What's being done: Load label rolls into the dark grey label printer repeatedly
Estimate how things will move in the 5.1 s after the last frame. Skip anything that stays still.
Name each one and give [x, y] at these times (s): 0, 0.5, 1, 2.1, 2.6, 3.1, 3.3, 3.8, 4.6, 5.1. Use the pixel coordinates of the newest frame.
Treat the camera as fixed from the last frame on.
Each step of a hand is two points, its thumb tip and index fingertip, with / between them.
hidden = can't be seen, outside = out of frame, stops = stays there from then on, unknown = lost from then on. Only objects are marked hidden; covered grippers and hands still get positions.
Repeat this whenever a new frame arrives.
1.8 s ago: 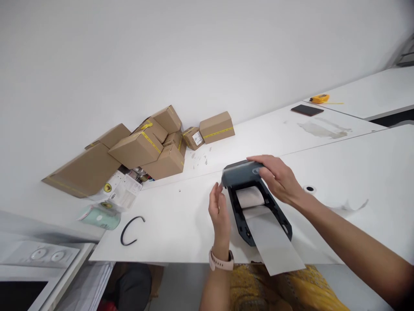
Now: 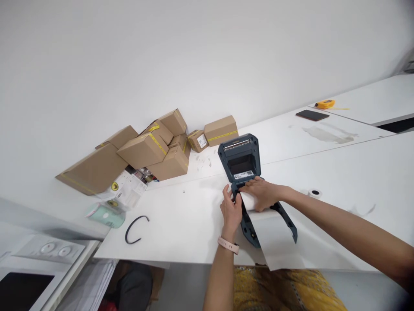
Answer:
wide white label roll: [252, 200] [308, 198] [286, 192] stops
small narrow white label roll: [315, 194] hidden hidden hidden [254, 205] [257, 198] [257, 199] [256, 206] stops
left hand: [238, 194]/[230, 185] [238, 194]/[230, 185] [237, 194]/[231, 186] [239, 194]/[230, 183] [238, 194]/[231, 184] [243, 194]/[241, 187] [244, 194]/[241, 186] [264, 229]/[271, 231] [267, 250]/[277, 253] [263, 251]/[275, 250]
right hand: [257, 209]/[240, 193] [317, 207]/[285, 185] [297, 202]/[279, 186] unknown

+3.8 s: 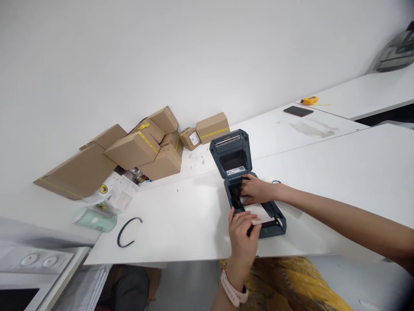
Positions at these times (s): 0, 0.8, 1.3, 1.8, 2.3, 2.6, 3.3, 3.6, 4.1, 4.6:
dark grey label printer: [248, 192] [248, 192] [251, 194] [251, 203] [251, 204] [252, 204] [252, 204] [252, 203] [250, 205] [253, 202]
left hand: [256, 222]/[262, 223] [258, 241]/[268, 243] [256, 242]/[266, 241] [259, 244]/[268, 245] [238, 230]/[226, 215] [240, 220]/[232, 210] [254, 243]/[268, 261] [264, 235]/[276, 254] [243, 243]/[236, 234] [262, 233]/[230, 215]
right hand: [245, 201]/[246, 200] [240, 169]/[235, 172] [252, 146]/[244, 149] [276, 221]/[268, 214] [273, 216]/[273, 198] [274, 217]/[273, 199] unknown

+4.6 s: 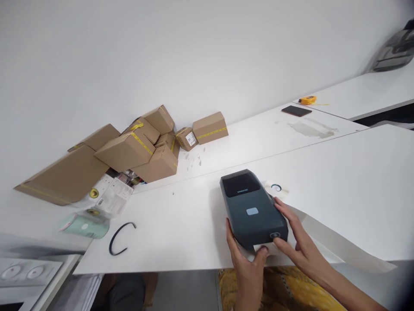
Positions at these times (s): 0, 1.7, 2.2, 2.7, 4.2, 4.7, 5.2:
dark grey label printer: [252, 206] [246, 200] [247, 198] [247, 198] [241, 196] [242, 196] [245, 195]
wide white label roll: [276, 190] [276, 190] [276, 190] [276, 190] [243, 199] stops
small narrow white label roll: hidden [247, 206] [276, 178] [303, 194] hidden hidden hidden
left hand: [261, 242]/[227, 221] [233, 190]/[219, 181] [227, 193]/[222, 181] [227, 192]/[222, 181] [229, 193]/[231, 190] [231, 193]/[230, 190] [237, 198]/[230, 190]
right hand: [272, 233]/[272, 205] [249, 204]/[244, 203] [278, 186]/[266, 178] [301, 196]/[296, 191] [248, 211]/[235, 194] [240, 210]/[233, 194] [240, 208]/[230, 193]

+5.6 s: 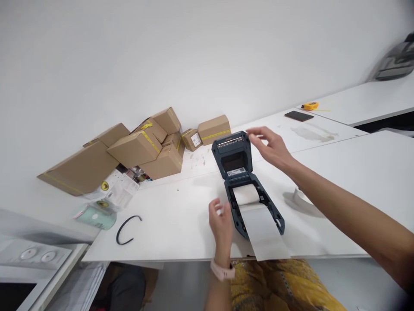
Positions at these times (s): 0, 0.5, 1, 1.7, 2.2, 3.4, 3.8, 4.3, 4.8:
dark grey label printer: [247, 192] [250, 194] [251, 200] [252, 203] stops
left hand: [226, 203]/[221, 201] [269, 244]/[275, 254] [270, 250]/[276, 262] [254, 241]/[255, 250] [246, 216]/[231, 206] [266, 249]/[278, 266] [285, 280]/[278, 276] [237, 232]/[240, 239] [236, 229]/[229, 214]
right hand: [249, 136]/[244, 134] [252, 144]/[240, 144] [277, 221]/[264, 206] [272, 214]/[275, 197] [272, 214]/[271, 199] [292, 219]/[279, 207] [274, 223]/[265, 212] [261, 220]/[253, 211] [285, 217]/[278, 197]

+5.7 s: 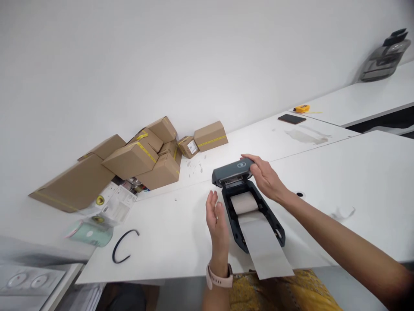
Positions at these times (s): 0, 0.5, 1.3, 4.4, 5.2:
wide white label roll: [245, 203] [245, 203] [242, 203] [268, 181] [268, 181]
small narrow white label roll: [300, 196] [300, 196] [300, 196] [247, 202] [244, 211]
left hand: [216, 203]/[210, 191] [229, 200]/[224, 195] [227, 200]/[223, 192] [232, 199]/[232, 193] [255, 233]/[259, 237]
right hand: [254, 168]/[242, 158] [235, 138]/[231, 139] [248, 213]/[236, 199] [244, 208]/[240, 205] [242, 169]/[241, 171]

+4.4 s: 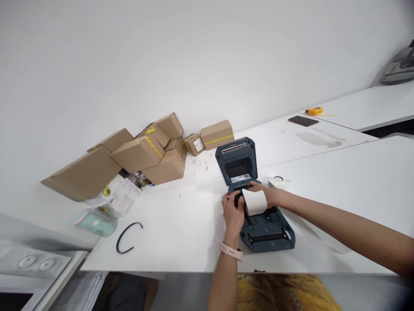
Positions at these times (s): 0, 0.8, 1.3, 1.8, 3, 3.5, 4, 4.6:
dark grey label printer: [254, 202] [255, 200] [255, 201] [257, 213] stops
small narrow white label roll: [255, 202] [255, 211] [256, 211] hidden hidden hidden hidden hidden
left hand: [240, 198]/[240, 192] [264, 233]/[268, 237] [264, 254]/[277, 258] [267, 257]/[278, 260] [249, 255]/[265, 275] [277, 249]/[288, 277] [245, 252]/[252, 263] [273, 245]/[234, 222]
right hand: [251, 208]/[247, 205] [255, 167]/[252, 170] [251, 135]/[241, 140] [280, 223]/[269, 216] [305, 233]/[283, 214] [301, 231]/[282, 214] [275, 236]/[263, 222] [270, 230]/[261, 221]

